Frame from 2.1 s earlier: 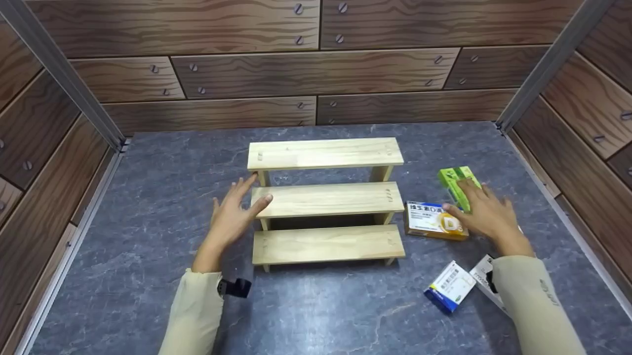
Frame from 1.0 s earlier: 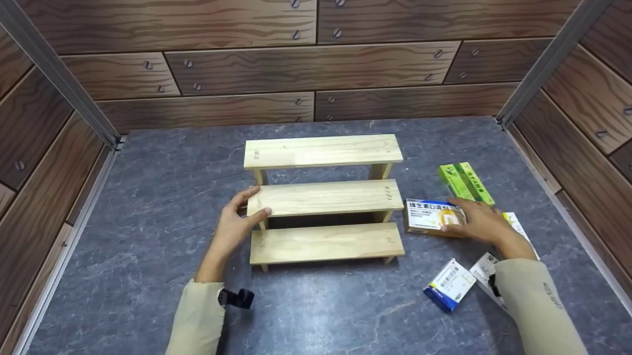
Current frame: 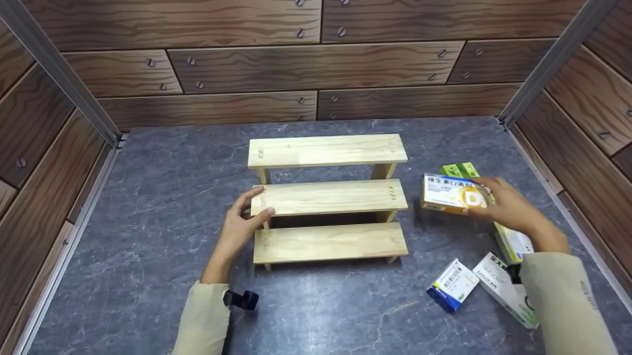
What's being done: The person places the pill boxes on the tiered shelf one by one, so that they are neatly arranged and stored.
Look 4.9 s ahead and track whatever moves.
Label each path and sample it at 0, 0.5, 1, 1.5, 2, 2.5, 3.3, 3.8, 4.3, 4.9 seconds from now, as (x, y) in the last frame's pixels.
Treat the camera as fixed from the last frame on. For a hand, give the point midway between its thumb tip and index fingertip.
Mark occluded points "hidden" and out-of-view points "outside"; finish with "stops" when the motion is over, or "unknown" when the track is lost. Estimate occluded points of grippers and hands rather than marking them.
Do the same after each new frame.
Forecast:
orange and white vitamin D box: (456, 194) (485, 152) (471, 129) (437, 119) (400, 123) (377, 138) (369, 147) stops
right hand: (471, 199) (503, 162) (490, 140) (457, 130) (420, 133) (395, 145) (386, 154) (406, 149) (448, 163) (477, 220)

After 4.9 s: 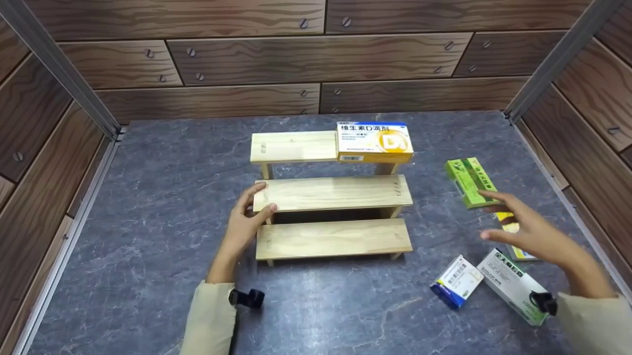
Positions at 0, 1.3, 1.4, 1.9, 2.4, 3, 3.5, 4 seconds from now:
small blue and white pill box: (456, 281) (456, 281) (456, 281) (456, 281) (456, 281) (455, 281) (454, 283) (461, 268)
right hand: (483, 216) (486, 276) (487, 276) (483, 280) (484, 277) (463, 278) (462, 281) (472, 267)

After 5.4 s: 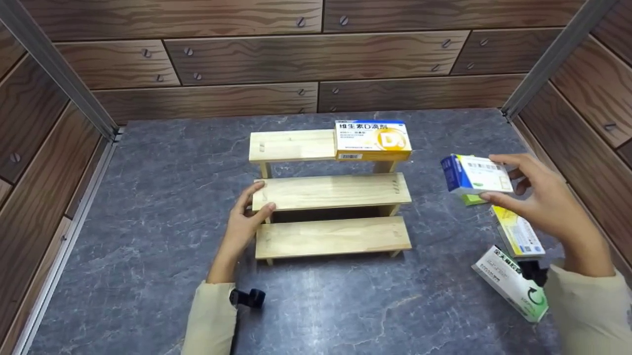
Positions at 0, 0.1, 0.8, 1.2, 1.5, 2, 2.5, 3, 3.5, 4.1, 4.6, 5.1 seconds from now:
small blue and white pill box: (477, 175) (473, 168) (418, 135) (383, 123) (358, 119) (309, 123) (295, 131) (290, 138) stops
right hand: (490, 182) (486, 176) (431, 144) (399, 131) (373, 127) (327, 130) (312, 136) (304, 144) (314, 133) (371, 115) (430, 131) (494, 164)

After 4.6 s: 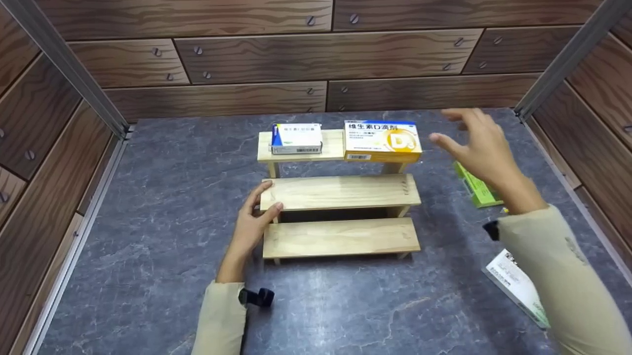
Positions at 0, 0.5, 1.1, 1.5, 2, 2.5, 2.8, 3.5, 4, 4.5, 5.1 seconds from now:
white and green pill box: (517, 285) (517, 285) (517, 285) (517, 285) (526, 291) (526, 291) (526, 291) (525, 291) (524, 288) (525, 271) (519, 240)
right hand: (441, 132) (507, 167) (536, 230) (526, 262) (522, 280) (522, 270) (519, 273) (525, 289) (523, 287) (530, 278) (524, 245)

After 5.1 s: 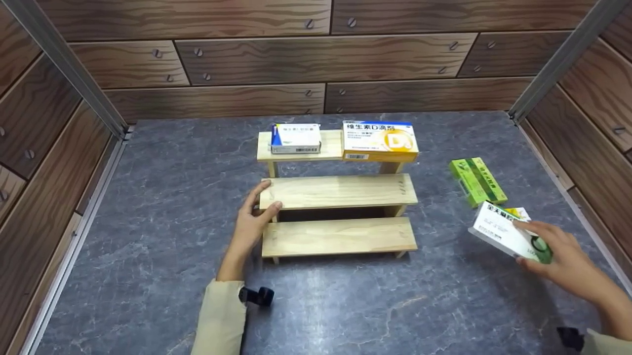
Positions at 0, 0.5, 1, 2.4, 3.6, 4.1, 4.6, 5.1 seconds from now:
white and green pill box: (512, 235) (490, 216) (468, 207) (382, 185) (383, 191) stops
right hand: (519, 243) (498, 226) (476, 217) (394, 195) (397, 201) (470, 200) (515, 204) (517, 216)

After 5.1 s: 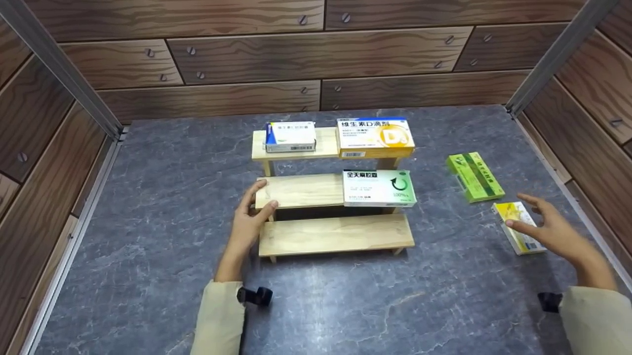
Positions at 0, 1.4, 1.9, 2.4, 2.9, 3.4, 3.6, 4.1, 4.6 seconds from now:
yellow and white pill box: (519, 228) (516, 227) (513, 218) (515, 210) (505, 203) (485, 196) (471, 188) (429, 172) (372, 173)
right hand: (514, 210) (509, 221) (510, 211) (510, 201) (504, 197) (490, 191) (477, 185) (440, 164) (384, 169)

